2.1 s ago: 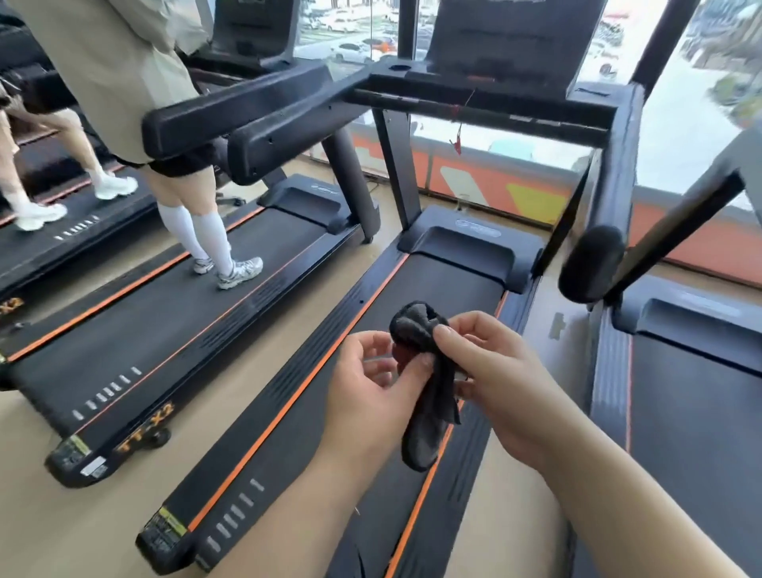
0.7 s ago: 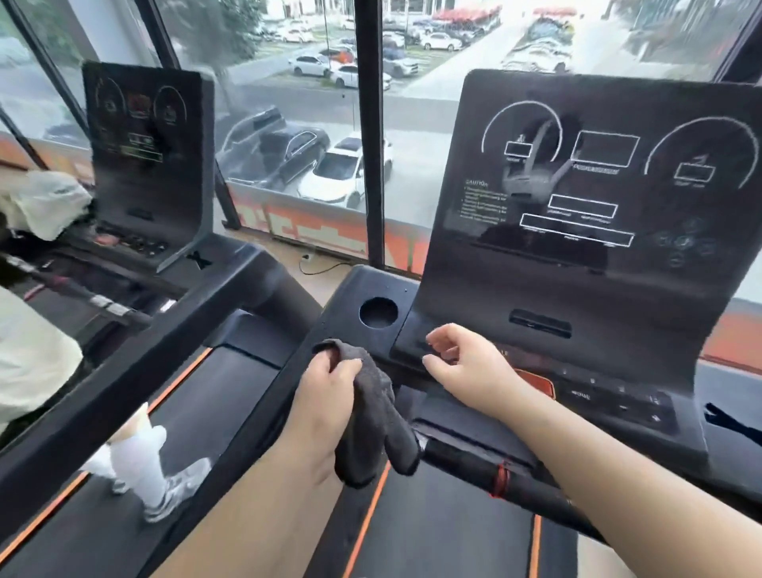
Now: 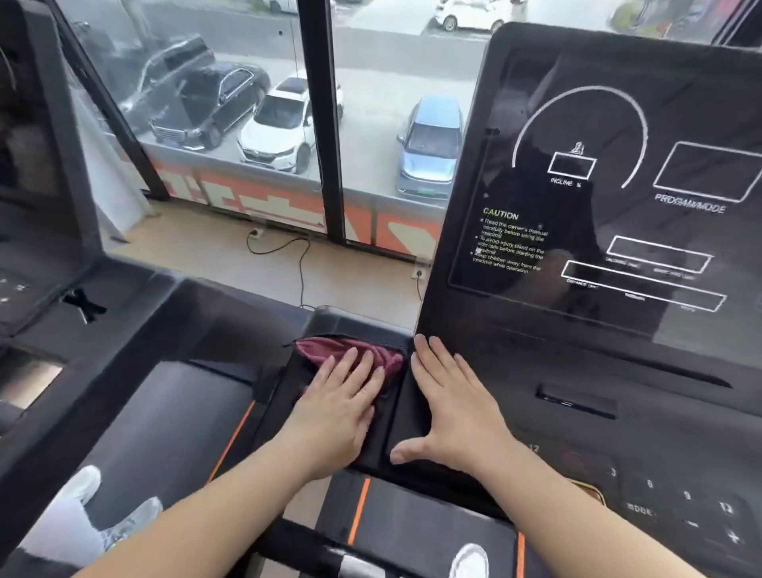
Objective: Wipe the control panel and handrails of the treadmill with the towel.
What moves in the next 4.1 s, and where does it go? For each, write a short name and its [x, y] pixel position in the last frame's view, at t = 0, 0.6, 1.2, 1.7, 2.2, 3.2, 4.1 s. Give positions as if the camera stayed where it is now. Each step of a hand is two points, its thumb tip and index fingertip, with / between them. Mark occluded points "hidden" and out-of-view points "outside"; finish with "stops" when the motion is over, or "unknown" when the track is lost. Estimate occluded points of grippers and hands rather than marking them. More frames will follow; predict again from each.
dark grey and maroon towel: [349, 365] [363, 336] [360, 333] [367, 350] [343, 333] [359, 381] [376, 418]
left hand: [371, 407]/[381, 367] [381, 368]/[395, 333] [396, 355]/[397, 318] [393, 384]/[403, 345] [358, 354]/[367, 320] [378, 379]/[380, 393] [371, 440]/[382, 436]
right hand: [387, 452]/[415, 341] [388, 450]/[413, 345] [387, 451]/[414, 345] [386, 451]/[413, 343] [385, 450]/[412, 344] [379, 466]/[402, 367] [384, 468]/[403, 370]

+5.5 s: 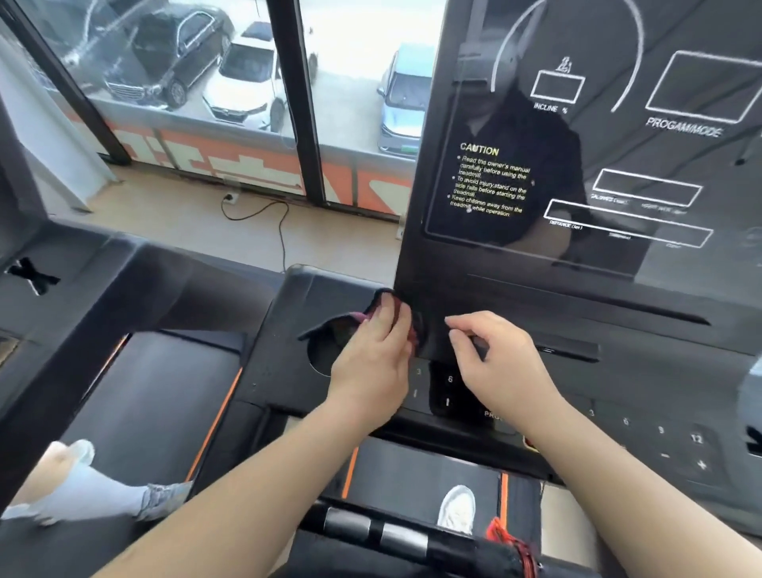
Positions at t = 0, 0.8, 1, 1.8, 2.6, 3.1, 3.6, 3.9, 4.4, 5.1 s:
dark grey and maroon towel: [383, 324] [328, 315] [334, 283] [266, 377] [269, 376] [295, 364] [352, 337] [351, 378] [325, 398] [308, 329]
left hand: [403, 345]/[401, 311] [369, 353]/[371, 310] [369, 306]/[371, 271] [269, 380]/[254, 333] [316, 362]/[281, 320] [356, 356]/[340, 310] [416, 312]/[404, 275] [418, 379]/[409, 339] [263, 408]/[281, 388] [172, 444]/[189, 421]
right hand: [456, 332]/[444, 323] [358, 394]/[386, 313] [359, 394]/[391, 319] [342, 408]/[361, 344] [341, 416]/[362, 336] [358, 414]/[395, 325] [429, 361]/[432, 343] [439, 358]/[424, 349] [323, 413]/[304, 383] [253, 332]/[262, 297]

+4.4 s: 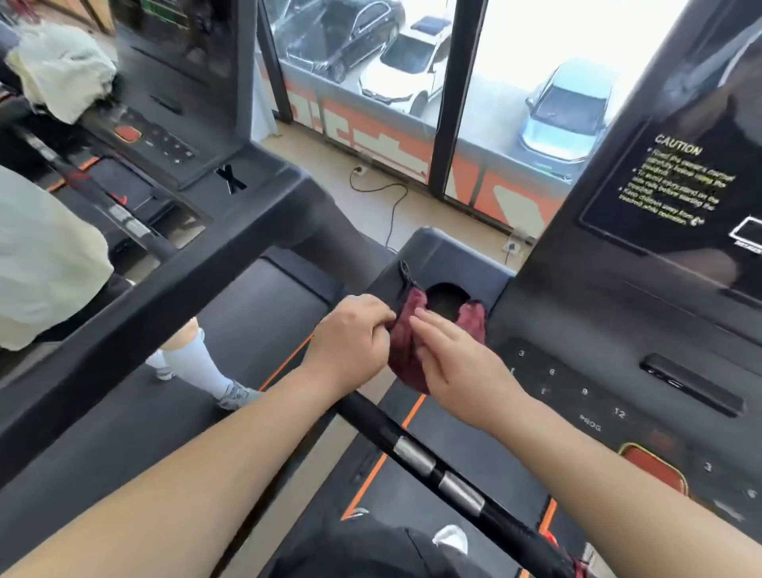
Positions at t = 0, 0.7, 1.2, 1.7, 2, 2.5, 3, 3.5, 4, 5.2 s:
dark grey and maroon towel: [431, 340] [426, 282] [382, 313] [314, 383] [217, 514] outside outside outside outside outside
left hand: [379, 327]/[395, 319] [299, 330]/[314, 319] [230, 384]/[254, 368] [136, 496]/[162, 475] [95, 550]/[122, 523] outside outside outside outside outside
right hand: [427, 350]/[415, 321] [382, 267]/[395, 244] [324, 313]/[344, 305] [271, 395]/[300, 356] [157, 563]/[185, 504] outside outside outside outside outside/[147, 549]

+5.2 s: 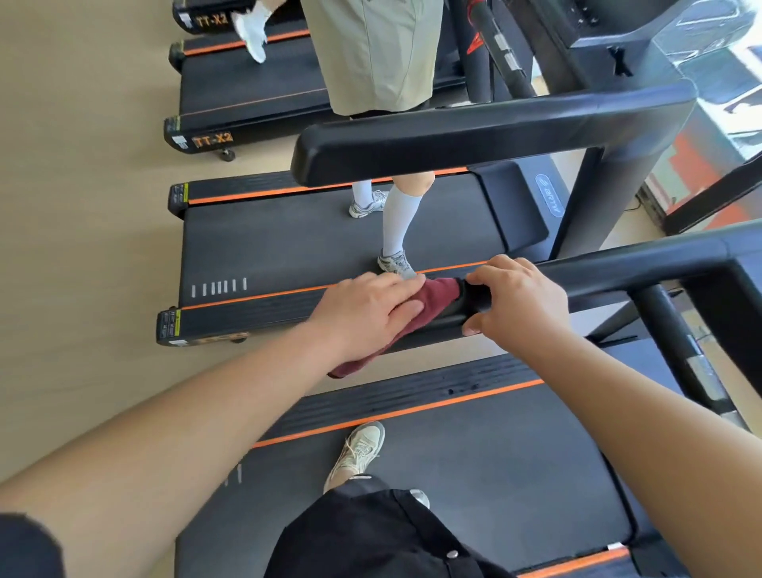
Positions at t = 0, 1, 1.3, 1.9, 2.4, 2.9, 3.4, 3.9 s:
dark grey and maroon towel: [399, 317] [382, 322] [397, 319] [550, 275] [645, 260] [740, 260] outside outside
left hand: [413, 302]/[420, 274] [382, 331]/[397, 297] [438, 300]/[430, 274] [576, 293]/[584, 249] [671, 270]/[687, 230] outside outside outside
right hand: [462, 325]/[467, 275] [460, 323]/[468, 277] [509, 302]/[512, 260] [667, 284]/[649, 266] outside outside outside outside

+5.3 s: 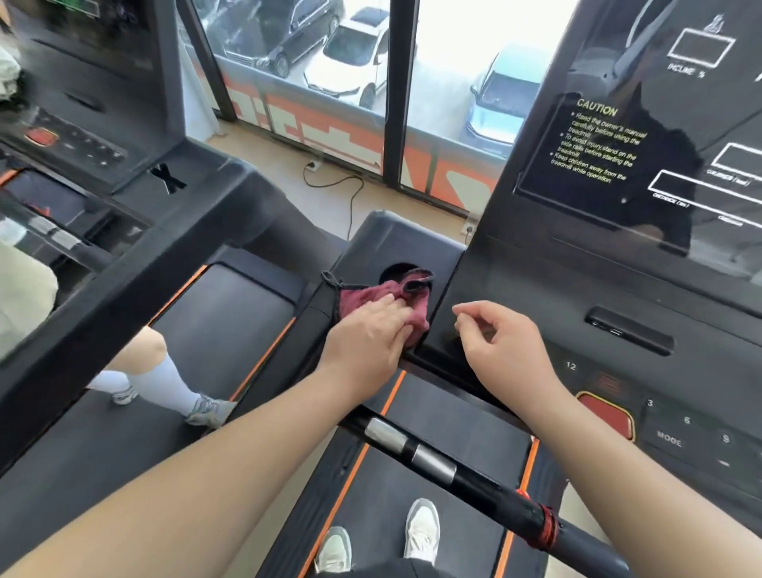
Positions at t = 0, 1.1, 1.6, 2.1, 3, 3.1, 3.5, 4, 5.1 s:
dark grey and maroon towel: [383, 312] [371, 274] [299, 352] [304, 372] [357, 405] [381, 419] [369, 420] [421, 456] [339, 389]
left hand: [405, 326]/[410, 312] [385, 296]/[385, 271] [302, 370]/[306, 359] [349, 391]/[346, 406] [362, 409]/[361, 406] [407, 452]/[407, 431] [395, 453]/[393, 422] [416, 485]/[426, 449] [375, 410]/[367, 388]
right hand: [464, 319]/[451, 315] [451, 326]/[443, 313] [397, 433]/[403, 403] [452, 491]/[473, 473] [451, 485]/[472, 471] [450, 486]/[470, 472] [451, 485]/[472, 466] [454, 488]/[474, 479] [450, 484]/[470, 458]

